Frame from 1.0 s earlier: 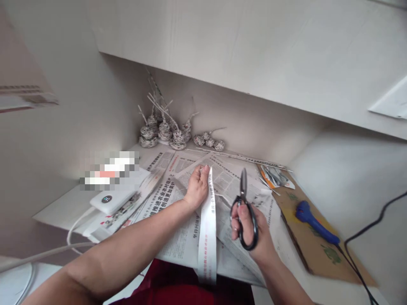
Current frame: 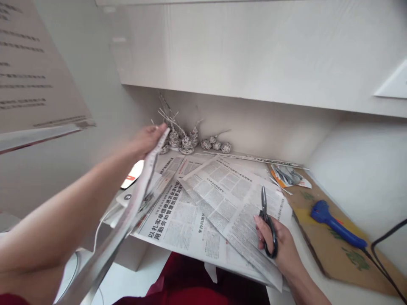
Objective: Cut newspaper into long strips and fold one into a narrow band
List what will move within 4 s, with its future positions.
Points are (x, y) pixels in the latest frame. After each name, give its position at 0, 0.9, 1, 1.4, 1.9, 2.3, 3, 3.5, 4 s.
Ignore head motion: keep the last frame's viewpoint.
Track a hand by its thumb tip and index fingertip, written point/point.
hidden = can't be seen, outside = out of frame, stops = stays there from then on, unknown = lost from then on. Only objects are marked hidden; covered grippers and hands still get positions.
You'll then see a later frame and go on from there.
black-handled scissors: (266, 220) (264, 216) (268, 218) (301, 232) (310, 232) (273, 238) stops
newspaper strip with red print: (162, 204) (158, 195) stops
newspaper sheet: (230, 202) (230, 202) (236, 200) (238, 201) (238, 197) (236, 193) (242, 195) stops
right hand: (253, 217)/(261, 233) (251, 218)/(259, 229) (253, 222)/(261, 228) (294, 240)/(307, 251) (311, 241)/(314, 234) (275, 247)/(278, 242) stops

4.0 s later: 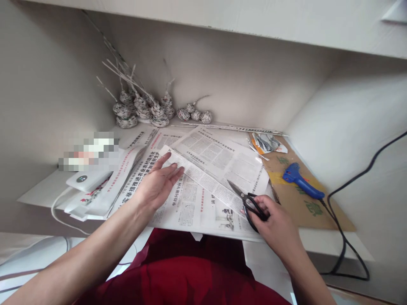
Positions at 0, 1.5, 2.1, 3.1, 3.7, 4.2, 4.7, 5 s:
black-handled scissors: (247, 201) (230, 253) (248, 273) (265, 295) (263, 290) (264, 290) (259, 285) (259, 284)
newspaper sheet: (215, 164) (191, 175) (196, 188) (202, 191) (199, 189) stops
left hand: (175, 167)/(170, 155) (191, 204)/(190, 188) (217, 257)/(226, 245) (221, 280)/(230, 265) (220, 276)/(229, 261) (209, 254)/(215, 245) (211, 261)/(217, 249) (208, 254)/(214, 243)
right hand: (249, 209)/(252, 206) (220, 266)/(230, 261) (239, 290)/(252, 285) outside (249, 303)/outside outside (245, 296)/(262, 304) (247, 302)/outside

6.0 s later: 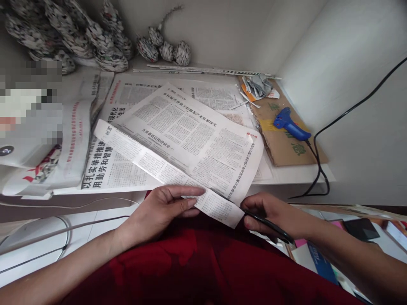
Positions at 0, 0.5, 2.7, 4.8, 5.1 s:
black-handled scissors: (251, 213) (245, 211) (235, 207) (268, 216) (248, 207)
newspaper sheet: (183, 142) (186, 144) (190, 150) (183, 150) (190, 150)
left hand: (198, 201)/(202, 192) (203, 204)/(206, 194) (192, 191)/(192, 175) (187, 193)/(186, 168) (190, 195)/(188, 172)
right hand: (239, 229)/(252, 226) (236, 228)/(212, 206) (231, 222)/(210, 191) (267, 230)/(268, 232) (234, 221)/(250, 220)

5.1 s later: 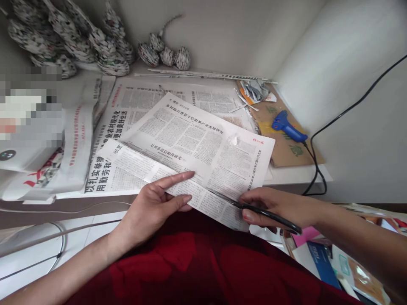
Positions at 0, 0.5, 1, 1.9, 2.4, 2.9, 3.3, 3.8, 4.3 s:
black-handled scissors: (251, 208) (256, 210) (251, 204) (236, 205) (238, 210) (237, 211) (234, 209) (233, 208) (246, 209)
newspaper sheet: (194, 152) (196, 153) (195, 152) (193, 152) (195, 155) (197, 155) (198, 154) (201, 153) (202, 156)
right hand: (239, 222)/(253, 220) (248, 223)/(265, 223) (244, 216)/(256, 222) (221, 220)/(229, 219) (223, 225)/(234, 222) (221, 227)/(235, 222) (217, 221)/(233, 219) (218, 221)/(240, 218) (228, 222)/(248, 215)

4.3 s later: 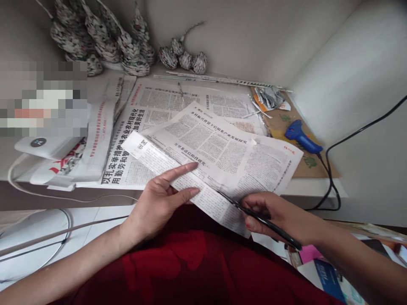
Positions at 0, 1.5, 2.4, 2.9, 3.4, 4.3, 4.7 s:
black-handled scissors: (256, 217) (242, 211) (245, 209) (245, 210) (239, 212) (236, 211) (233, 207)
left hand: (201, 189)/(195, 165) (208, 193)/(202, 167) unknown
right hand: (238, 228)/(257, 223) (222, 219)/(243, 220) (227, 221)/(251, 218) (225, 222)/(248, 215) (219, 222)/(241, 217) (218, 225)/(239, 220) (212, 219)/(233, 215)

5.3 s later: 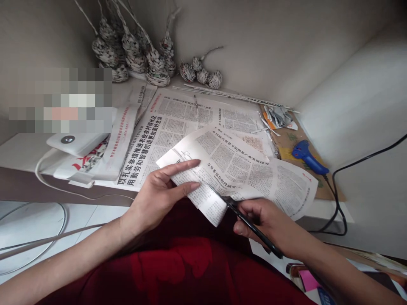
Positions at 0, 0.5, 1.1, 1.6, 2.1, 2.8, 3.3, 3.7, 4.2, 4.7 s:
black-handled scissors: (245, 220) (239, 216) (238, 214) (235, 211) (233, 208) (226, 203) (221, 197) (219, 195) (218, 195) (212, 188)
newspaper sheet: (234, 172) (234, 171) (237, 171) (236, 163) (240, 163) (235, 155) (234, 153) (235, 154) stops
left hand: (203, 186)/(199, 163) (203, 189)/(199, 165) (205, 191)/(203, 167) (206, 193)/(204, 165) (201, 186)/(197, 162) (198, 183)/(192, 153) (197, 184)/(189, 151) (197, 182)/(185, 147) (193, 179)/(184, 168) (192, 177)/(186, 163)
right hand: (228, 233)/(249, 230) (221, 229)/(230, 227) (217, 229)/(231, 225) (215, 223)/(229, 222) (211, 221)/(227, 218) (206, 215)/(219, 213) (200, 204)/(212, 207) (201, 207)/(218, 207) (197, 202)/(218, 203) (192, 190)/(211, 197)

